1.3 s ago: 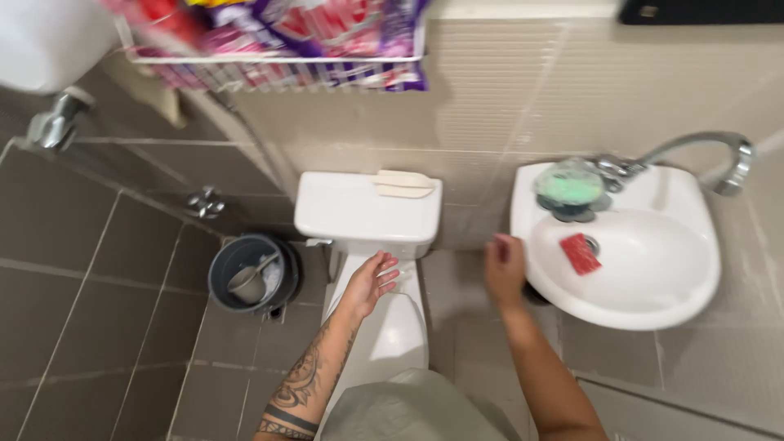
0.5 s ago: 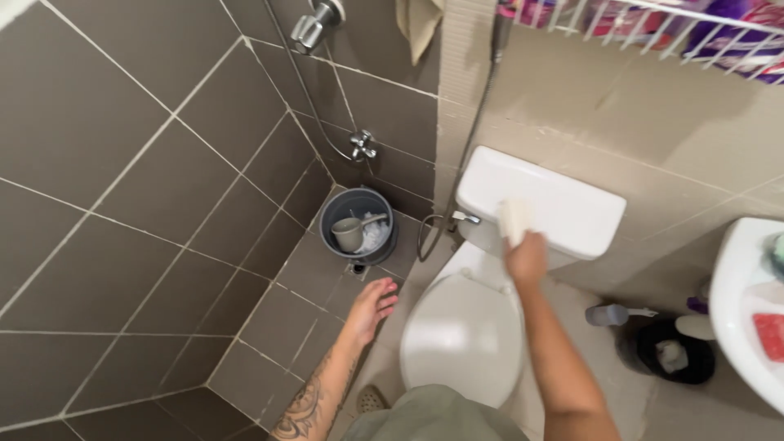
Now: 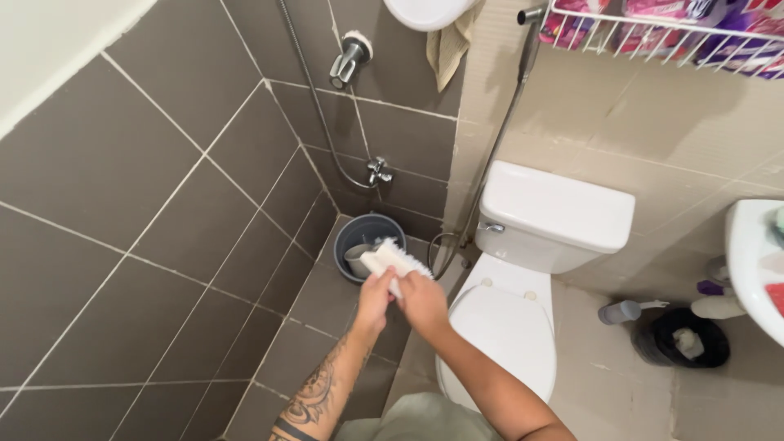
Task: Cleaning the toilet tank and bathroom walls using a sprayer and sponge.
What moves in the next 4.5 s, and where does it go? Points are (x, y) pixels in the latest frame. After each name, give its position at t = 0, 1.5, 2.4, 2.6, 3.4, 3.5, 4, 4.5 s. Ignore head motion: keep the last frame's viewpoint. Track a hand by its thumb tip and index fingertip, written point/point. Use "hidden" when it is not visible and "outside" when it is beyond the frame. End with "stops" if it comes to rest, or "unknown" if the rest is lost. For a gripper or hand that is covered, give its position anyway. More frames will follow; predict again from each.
white scrub brush: (394, 263) (367, 228) (361, 295) (352, 295) (348, 299) (346, 294) (346, 286) (351, 286)
metal bidet sprayer with hose: (532, 37) (387, 222) (491, 330) (454, 316) (484, 372) (474, 367) (465, 423) (445, 387)
left hand: (390, 267)/(395, 270) (364, 212)/(377, 217) (370, 262)/(378, 280) (359, 263)/(367, 278) (357, 272)/(364, 285) (356, 269)/(361, 282) (360, 265)/(362, 276) (366, 265)/(367, 276)
right hand: (401, 294)/(402, 279) (395, 252)/(404, 239) (512, 334)/(495, 327) (472, 318)/(460, 317) (497, 374)/(490, 365) (487, 369)/(479, 361) (475, 422)/(466, 418) (453, 388)/(443, 385)

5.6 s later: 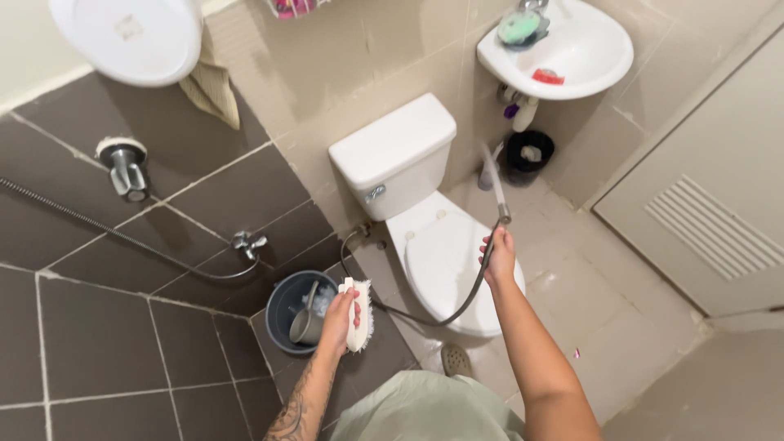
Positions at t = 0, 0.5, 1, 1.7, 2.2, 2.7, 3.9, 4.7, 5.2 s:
white scrub brush: (356, 315) (392, 266) (391, 261) (399, 265) (425, 265) (398, 295) (369, 333) (310, 320) (314, 320)
metal bidet sprayer with hose: (501, 225) (511, 173) (543, 92) (616, 97) (668, 145) (661, 226) (490, 298) (382, 235) (422, 172)
left hand: (351, 289)/(360, 295) (385, 243)/(393, 249) (379, 237)/(389, 243) (388, 241)/(397, 248) (420, 238)/(427, 245) (395, 268)/(402, 275) (367, 309)/(376, 314) (298, 296)/(310, 299) (297, 300)/(308, 301)
right hand: (501, 224)/(492, 226) (509, 180)/(500, 179) (539, 96)/(532, 92) (608, 105)/(602, 99) (657, 150)/(652, 141) (653, 231)/(646, 223) (485, 304)/(481, 303) (382, 240)/(373, 233) (429, 181)/(417, 183)

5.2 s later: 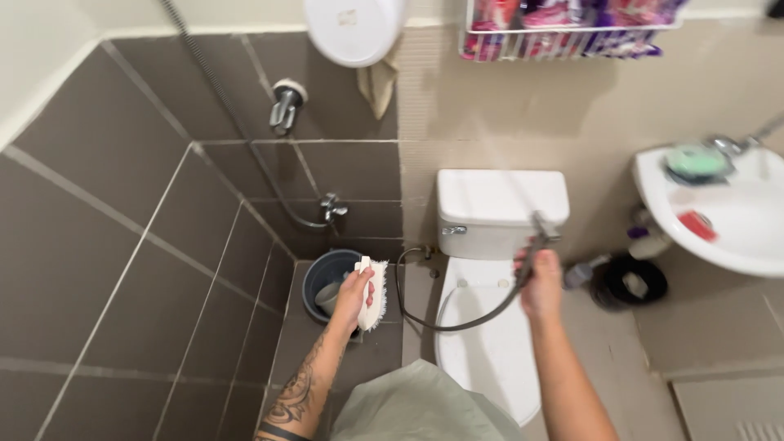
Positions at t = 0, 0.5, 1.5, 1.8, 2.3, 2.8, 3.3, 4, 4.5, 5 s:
white scrub brush: (371, 293) (332, 310) (341, 314) (326, 322) (318, 328) (315, 329) (292, 349) (281, 361) (261, 369) (251, 374)
metal bidet sprayer with hose: (541, 236) (453, 233) (452, 259) (436, 253) (416, 215) (382, 192) (347, 198) (378, 273) (377, 273) (407, 287)
left hand: (369, 269)/(376, 275) (323, 287)/(331, 291) (331, 292)/(339, 294) (317, 300)/(325, 303) (309, 305)/(317, 307) (304, 307)/(311, 310) (277, 328)/(287, 327) (265, 339)/(274, 340) (246, 350)/(256, 349) (239, 354)/(248, 351)
right hand: (543, 248)/(530, 243) (455, 240)/(445, 236) (455, 267)/(448, 267) (435, 258)/(428, 260) (414, 220)/(411, 221) (380, 200)/(374, 193) (348, 204)/(340, 201) (380, 279)/(374, 276) (377, 281)/(373, 277) (409, 294)/(405, 292)

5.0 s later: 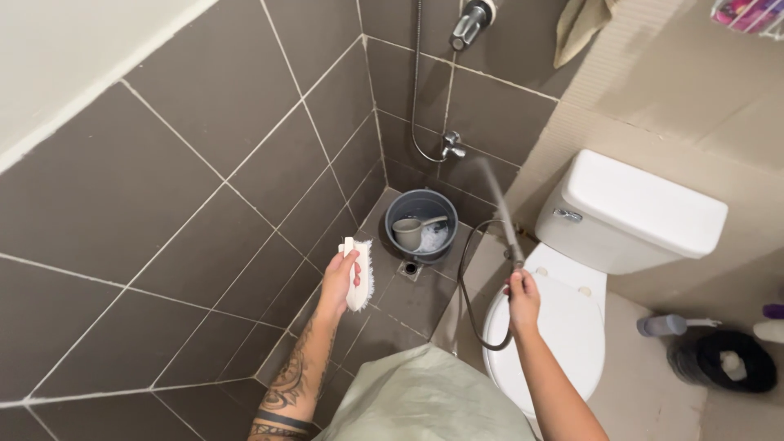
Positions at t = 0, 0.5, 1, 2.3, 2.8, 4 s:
white scrub brush: (358, 273) (345, 275) (302, 290) (304, 367) (296, 373) (297, 380)
metal bidet sprayer with hose: (516, 263) (509, 270) (465, 190) (309, 239) (386, 166) (369, 250)
left hand: (355, 251)/(360, 253) (342, 253)/(348, 255) (294, 269)/(300, 273) (283, 356)/(292, 354) (276, 360)/(284, 357) (278, 367)/(286, 363)
right hand: (515, 271)/(510, 268) (508, 274)/(502, 273) (465, 196)/(456, 194) (318, 240)/(304, 244) (388, 172)/(379, 169) (373, 257)/(369, 255)

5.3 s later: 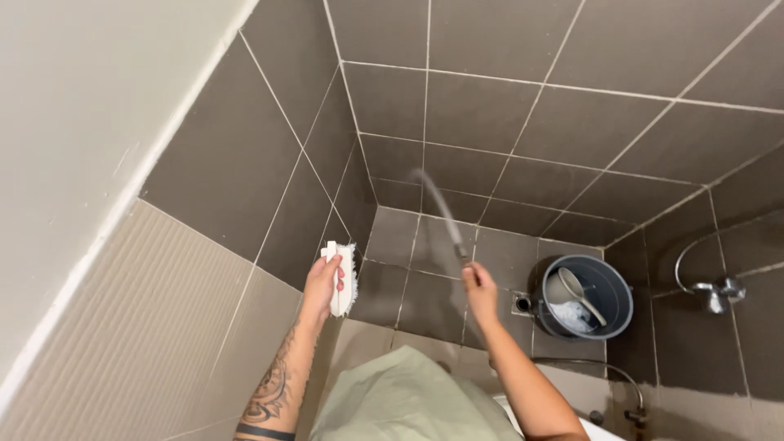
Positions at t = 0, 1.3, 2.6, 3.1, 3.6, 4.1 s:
white scrub brush: (341, 278) (368, 328) (258, 404) stops
metal bidet sprayer with hose: (463, 257) (483, 280) (348, 230) (306, 314) (318, 271) (350, 260)
left hand: (338, 255)/(344, 260) (365, 306)/(372, 310) (243, 386)/(253, 389) stops
right hand: (463, 267)/(465, 260) (484, 293)/(487, 275) (351, 241)/(352, 220) (308, 326)/(305, 303) (323, 284)/(322, 259) (351, 268)/(352, 254)

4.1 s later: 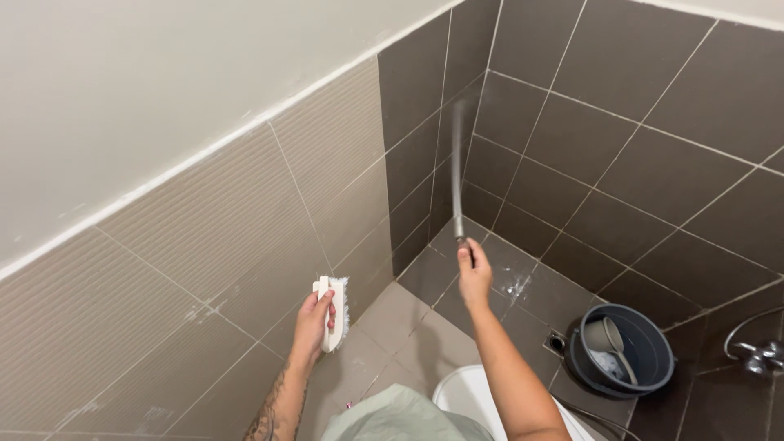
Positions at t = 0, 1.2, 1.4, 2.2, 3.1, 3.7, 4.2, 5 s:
white scrub brush: (332, 312) (334, 289) (332, 282) (272, 322) (202, 357) (210, 338) (219, 307) (234, 261)
metal bidet sprayer with hose: (462, 240) (456, 260) (458, 250) (344, 255) (372, 89) (213, 203) (256, 157) (304, 164)
left hand: (330, 291)/(335, 296) (331, 270)/(336, 275) (329, 265)/(335, 269) (260, 307)/(269, 309) (184, 340)/(195, 337) (191, 324)/(199, 320) (199, 295)/(208, 294) (215, 248)/(221, 247)
right hand: (461, 246)/(464, 238) (454, 266)/(462, 260) (457, 255)/(465, 250) (344, 260)/(344, 243) (377, 91)/(372, 101) (225, 198)/(219, 212) (263, 152)/(254, 161) (310, 163)/(304, 164)

